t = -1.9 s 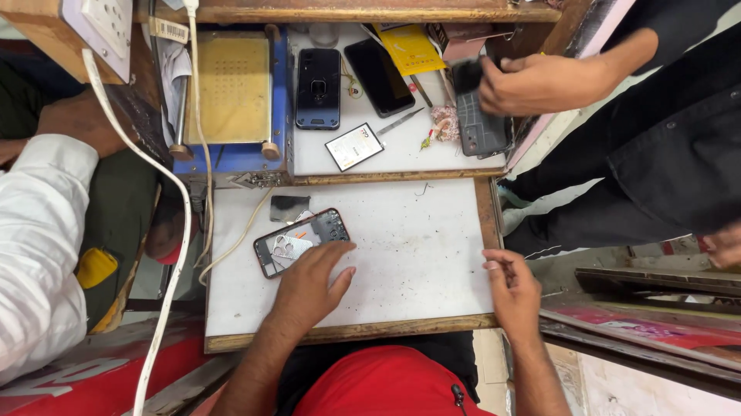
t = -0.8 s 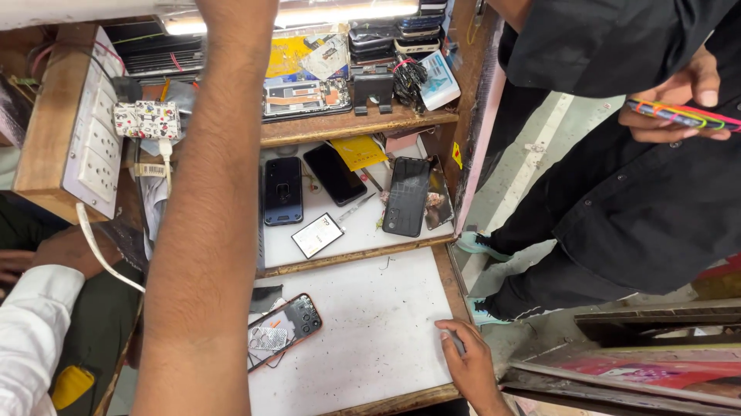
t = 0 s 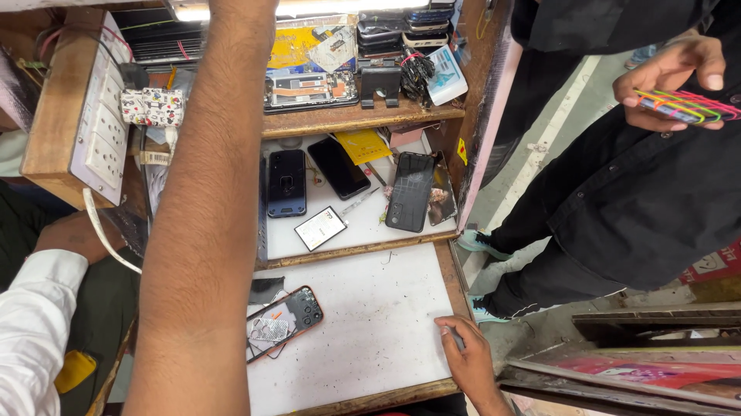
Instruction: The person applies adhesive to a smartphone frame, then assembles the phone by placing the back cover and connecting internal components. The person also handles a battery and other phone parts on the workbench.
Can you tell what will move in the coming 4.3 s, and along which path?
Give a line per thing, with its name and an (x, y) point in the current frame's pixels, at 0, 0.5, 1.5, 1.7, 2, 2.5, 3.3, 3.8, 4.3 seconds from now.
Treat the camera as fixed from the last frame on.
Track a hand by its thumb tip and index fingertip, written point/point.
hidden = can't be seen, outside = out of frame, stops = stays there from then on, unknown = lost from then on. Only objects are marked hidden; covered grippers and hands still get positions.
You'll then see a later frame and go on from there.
replacement screen with black RD HD+ film: hidden hidden hidden hidden hidden hidden (330, 354) (298, 362) (290, 330)
left hand: (122, 235)/(116, 226) (160, 179)/(150, 161) outside unknown

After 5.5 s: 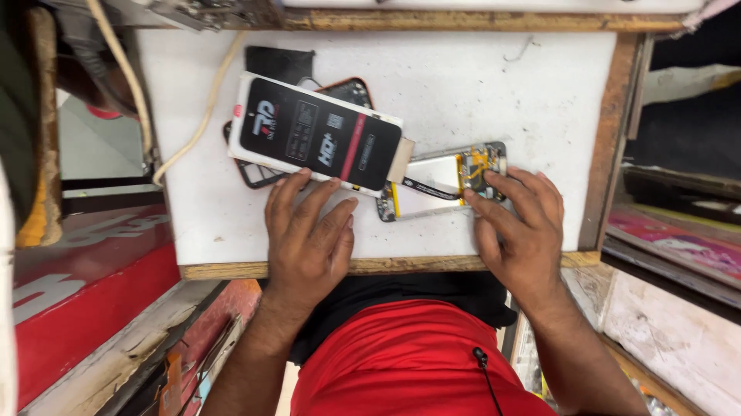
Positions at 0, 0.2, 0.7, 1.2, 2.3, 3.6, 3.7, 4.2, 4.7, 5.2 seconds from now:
replacement screen with black RD HD+ film: (318, 133) (318, 133) (333, 136) (346, 130) (346, 130) (346, 130) (346, 130) (339, 132) stops
thin off-white charging cable: (157, 179) (157, 179) (157, 179) (184, 142) (173, 243) (170, 239) (167, 237) (170, 235) stops
left hand: (346, 219)/(352, 200) (335, 216)/(337, 199) (323, 189)/(303, 110) (169, 120)/(139, 100) (299, 255)/(301, 221) (355, 212)/(357, 197) (353, 210)/(356, 195) (356, 214)/(372, 201) (360, 219)/(380, 205) (366, 221)/(382, 205)
right hand: (487, 215)/(471, 194) (487, 214)/(471, 193) (487, 210)/(477, 192) (492, 209)/(482, 192) (491, 213)/(483, 201) (498, 208)/(492, 197) (496, 209)/(491, 198) stops

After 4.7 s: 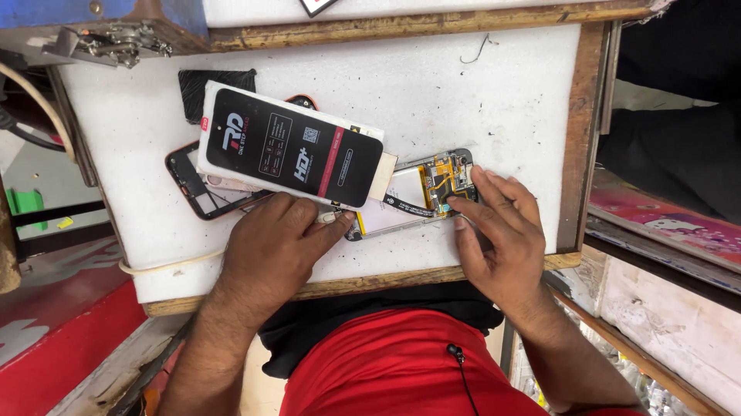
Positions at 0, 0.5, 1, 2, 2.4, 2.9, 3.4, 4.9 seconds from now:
left hand: (328, 235)/(348, 219) (334, 237)/(349, 219) (322, 252)/(350, 218) (332, 250)/(349, 216) (334, 248)/(351, 215) (339, 246)/(352, 216) (345, 245)/(353, 217) (338, 246)/(352, 210)
right hand: (461, 218)/(455, 201) (459, 222)/(457, 204) (465, 219)/(458, 201) (444, 222)/(448, 211) (447, 222)/(448, 212) stops

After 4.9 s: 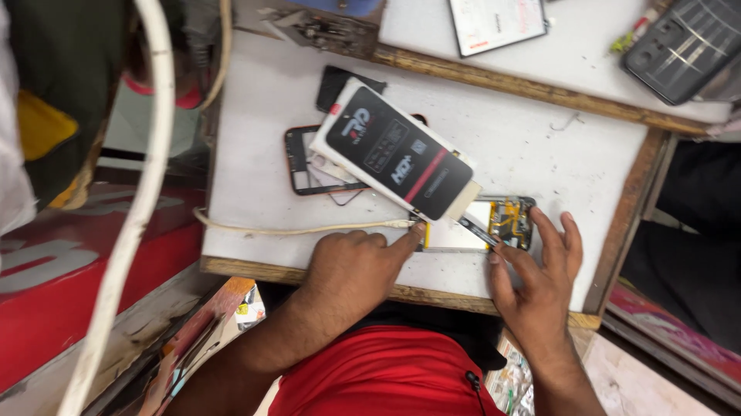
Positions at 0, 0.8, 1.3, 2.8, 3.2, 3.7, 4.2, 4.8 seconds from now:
left hand: (393, 254)/(416, 226) (400, 264)/(411, 233) (392, 266)/(416, 242) (390, 257)/(414, 235) stops
right hand: (494, 259)/(497, 251) (492, 269)/(514, 214) (490, 266)/(524, 230) (486, 264)/(488, 204) (480, 266)/(491, 202) (481, 267)/(489, 200) (480, 264)/(488, 202) (477, 268)/(486, 207)

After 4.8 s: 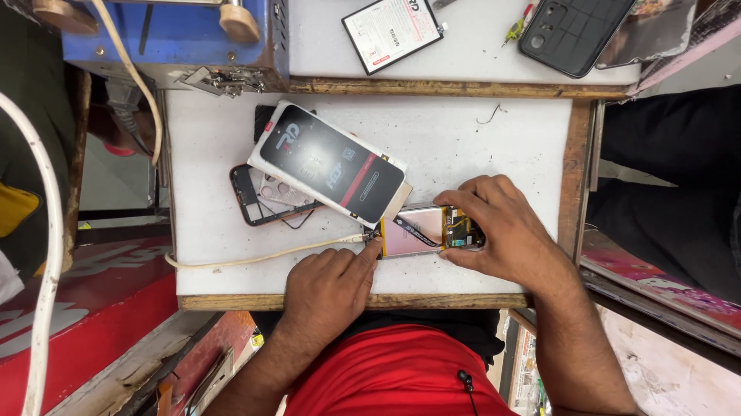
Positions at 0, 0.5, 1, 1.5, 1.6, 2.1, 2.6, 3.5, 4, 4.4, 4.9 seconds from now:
replacement screen with black RD HD+ film: (330, 163) (330, 163) (330, 163) (330, 163) (330, 163) (330, 163) (330, 168) (325, 189) (334, 197) (429, 164) (378, 144)
opened phone chassis with exposed battery and board: (424, 231) (425, 231) (424, 232) (423, 233) (423, 233) (421, 234) (430, 253) (438, 263) (446, 260) (505, 257) (463, 225)
left hand: (372, 267)/(375, 238) (352, 250)/(349, 226) (353, 251)/(351, 224) (353, 252)/(350, 227) (352, 251)/(351, 227) (343, 252)/(334, 226) (345, 238)/(338, 198) (341, 252)/(325, 236) (354, 262)/(339, 247) (430, 239)/(422, 217) (375, 213)/(372, 191)
right hand: (444, 260)/(440, 201) (447, 262)/(441, 200) (446, 263)/(440, 201) (446, 264)/(440, 202) (445, 264)/(440, 204) (444, 266)/(439, 204) (466, 258)/(455, 215) (470, 274)/(481, 253) (476, 258)/(492, 241) (530, 255)/(552, 244) (489, 259)/(516, 258)

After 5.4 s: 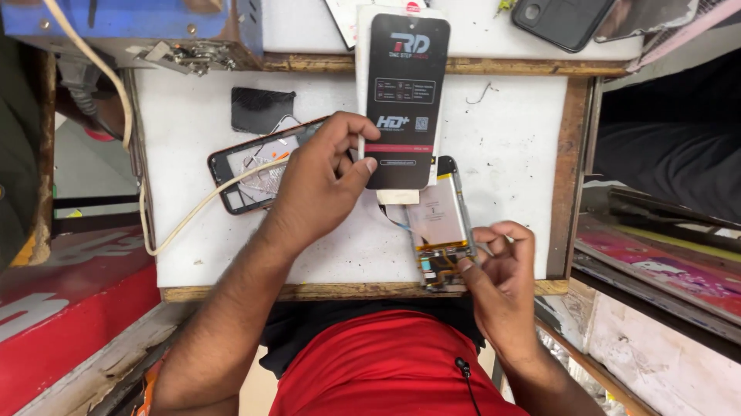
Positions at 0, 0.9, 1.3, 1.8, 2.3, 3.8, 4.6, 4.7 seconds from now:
opened phone chassis with exposed battery and board: (440, 224) (419, 238) (418, 234) (414, 237) (413, 238) (443, 242) (454, 245) (455, 244)
left hand: (372, 167)/(371, 136) (366, 191)/(347, 136) (427, 319)/(418, 257) (419, 316)/(412, 257) (418, 312)/(404, 260) (403, 266)/(417, 266) (435, 266)/(443, 268) (438, 265)/(446, 267)
right hand: (466, 265)/(489, 225) (455, 268)/(452, 224) (456, 268)/(445, 224) (446, 273)/(435, 233) (439, 279)/(428, 234) (472, 244)/(451, 216) (472, 246)/(447, 220) (469, 246)/(444, 220)

